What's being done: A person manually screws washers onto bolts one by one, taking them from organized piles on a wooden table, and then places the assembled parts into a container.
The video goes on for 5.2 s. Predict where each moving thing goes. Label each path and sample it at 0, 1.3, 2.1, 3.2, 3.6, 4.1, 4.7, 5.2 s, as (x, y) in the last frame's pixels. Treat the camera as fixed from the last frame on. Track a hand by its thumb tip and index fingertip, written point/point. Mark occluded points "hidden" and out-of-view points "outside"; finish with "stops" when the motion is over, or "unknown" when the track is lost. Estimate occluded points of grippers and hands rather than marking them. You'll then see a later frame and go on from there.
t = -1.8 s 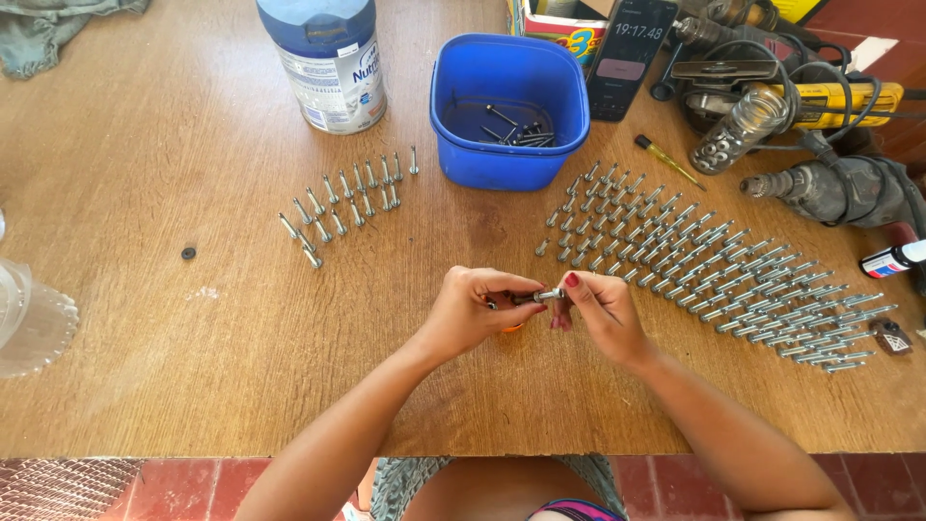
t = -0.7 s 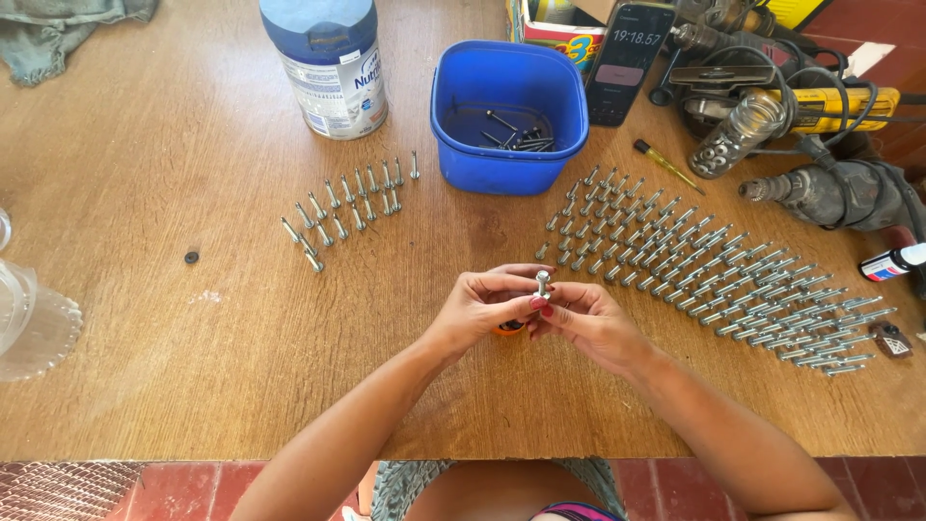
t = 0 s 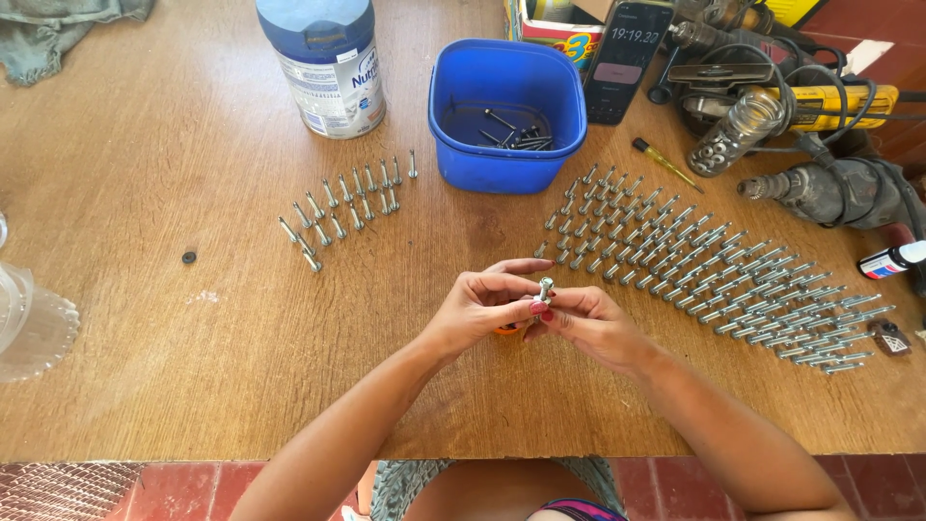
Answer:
right hand: (542, 317)/(518, 297) (536, 330)/(546, 314) (539, 321)/(532, 311) (531, 327)/(535, 313) (546, 311)/(518, 294) (537, 322)/(536, 313) (550, 316)/(527, 296) (542, 317)/(538, 312)

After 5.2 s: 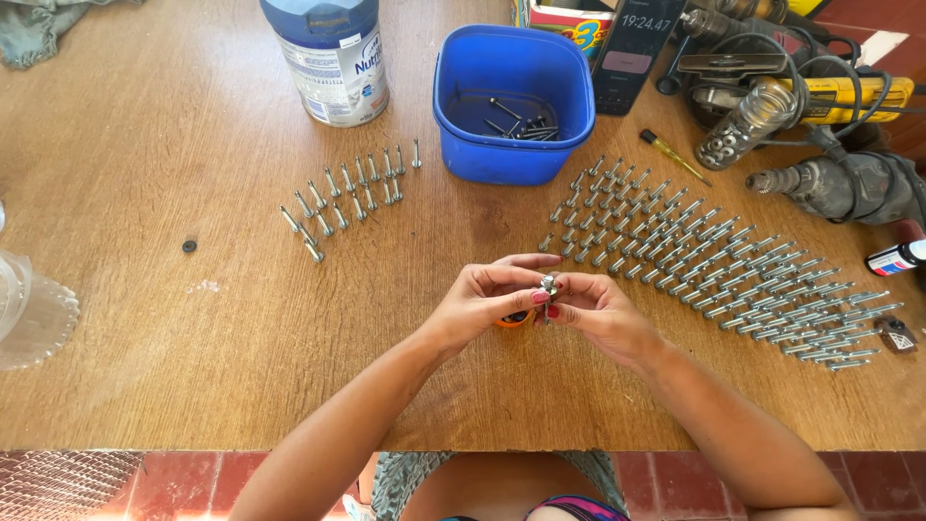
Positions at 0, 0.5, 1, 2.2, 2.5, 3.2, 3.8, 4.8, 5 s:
silver hex-head bolt: (548, 291) (545, 287) (548, 292) (542, 291) (540, 296) (538, 297) (542, 297) (567, 263) (558, 274)
metal and black rubber washer: (548, 289) (545, 283) (549, 290) (542, 281) (543, 283) (541, 283) (543, 287) (573, 254) (560, 271)
left hand: (541, 297)/(551, 280) (540, 290)/(547, 274) (543, 298)/(552, 281) (534, 290)/(545, 276) (536, 290)/(547, 277) (533, 287)/(545, 274) (541, 294)/(555, 282) (513, 301)/(513, 297) (512, 302)/(512, 298)
right hand: (547, 310)/(542, 304) (554, 297)/(523, 282) (541, 315)/(549, 303) (550, 299)/(521, 288) (543, 309)/(525, 301) (539, 311)/(522, 301) (539, 318)/(529, 304) (562, 276)/(545, 262) (557, 283)/(543, 270)

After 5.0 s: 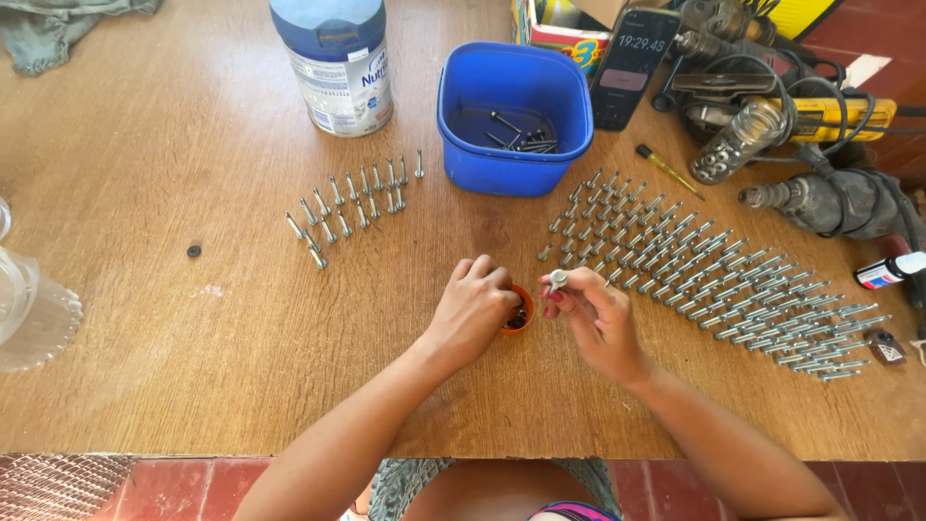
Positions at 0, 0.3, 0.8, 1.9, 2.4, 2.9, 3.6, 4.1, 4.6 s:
silver hex-head bolt: (556, 282) (545, 255) (509, 129) hidden hidden hidden hidden hidden hidden
silver hex-head bolt: (399, 198) (399, 198) (399, 198) (400, 193) (510, 203) (570, 259) (528, 277) (528, 278) (531, 289)
metal and black rubber washer: (557, 279) (546, 246) hidden hidden hidden hidden hidden hidden hidden
metal and black rubber washer: hidden hidden hidden hidden (524, 293) (513, 268) (514, 271) (515, 277) (521, 287)
left hand: (510, 311)/(510, 306) (512, 308)/(506, 309) (507, 304)/(510, 304) (506, 304)/(508, 302) (520, 297)/(528, 273) (511, 275)/(510, 263) (517, 281)/(514, 265) (520, 289)/(517, 266) (523, 296)/(525, 279)
right hand: (555, 291)/(541, 278) (551, 272)/(531, 264) (518, 125)/(510, 119) (406, 195)/(402, 185) (513, 207)/(523, 177) (555, 274)/(584, 234) (537, 287)/(531, 283) (547, 279)/(535, 278) (542, 285)/(536, 267)

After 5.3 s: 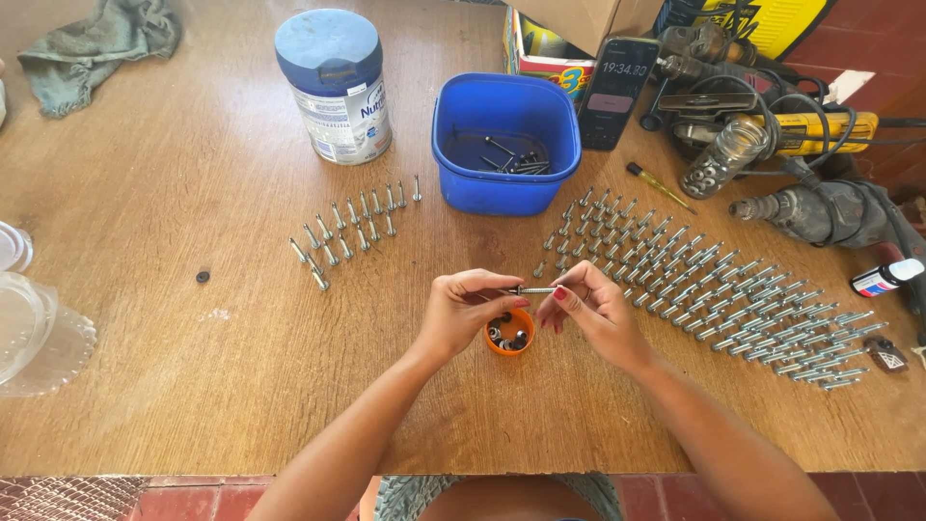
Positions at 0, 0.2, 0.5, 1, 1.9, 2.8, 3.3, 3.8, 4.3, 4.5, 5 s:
right hand: (558, 292)/(552, 291) (556, 287)/(555, 311) (547, 297)/(551, 266) (553, 290)/(548, 319) (553, 287)/(549, 318) (555, 284)/(558, 331) (551, 292)/(544, 305) (546, 298)/(546, 289) (539, 303)/(542, 283) (545, 301)/(546, 288) (555, 288)/(555, 335)

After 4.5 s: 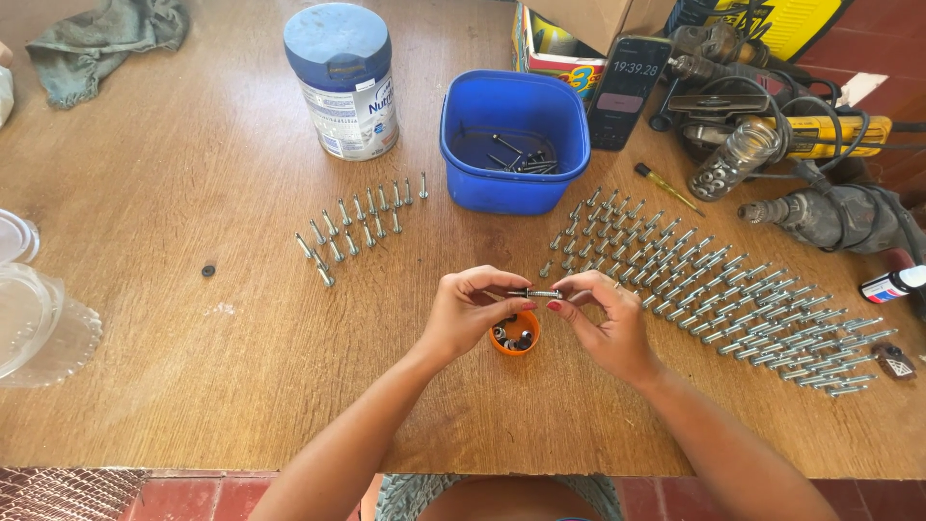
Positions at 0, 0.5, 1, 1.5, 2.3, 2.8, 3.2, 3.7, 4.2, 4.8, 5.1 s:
silver hex-head bolt: (541, 294) (545, 301) (542, 298) (552, 311) (541, 290) (540, 295) (549, 304) (538, 296) (532, 305) stops
metal and black rubber washer: (527, 294) (533, 300) (532, 297) (539, 313) (540, 309) (542, 311) (548, 318) (540, 309) stops
left hand: (534, 306)/(529, 284) (541, 315)/(539, 293) (537, 311)/(535, 290) (540, 327)/(546, 306) (543, 313)/(535, 259) (539, 319)/(538, 271) (547, 326)/(547, 278) (542, 320)/(539, 273) (546, 327)/(541, 275) (545, 315)/(544, 281) (548, 318)/(545, 279)
right hand: (552, 300)/(553, 288) (563, 287)/(562, 335) (558, 297)/(554, 294) (569, 288)/(572, 341) (544, 314)/(525, 299) (543, 321)/(524, 314) (538, 336)/(544, 325) (544, 317)/(528, 312) (550, 313)/(534, 308) (556, 301)/(550, 325) (546, 310)/(543, 301)

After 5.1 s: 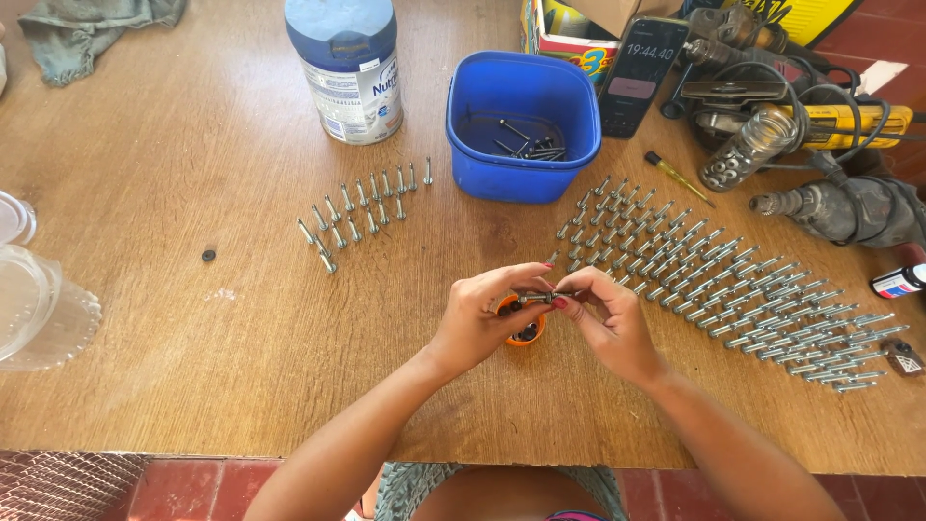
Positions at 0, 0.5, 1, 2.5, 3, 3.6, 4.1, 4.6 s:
right hand: (552, 300)/(549, 291) (565, 286)/(561, 321) (558, 294)/(555, 299) (562, 284)/(556, 310) (553, 298)/(551, 287) (560, 292)/(551, 293) (566, 284)/(561, 319) (552, 299)/(552, 288)

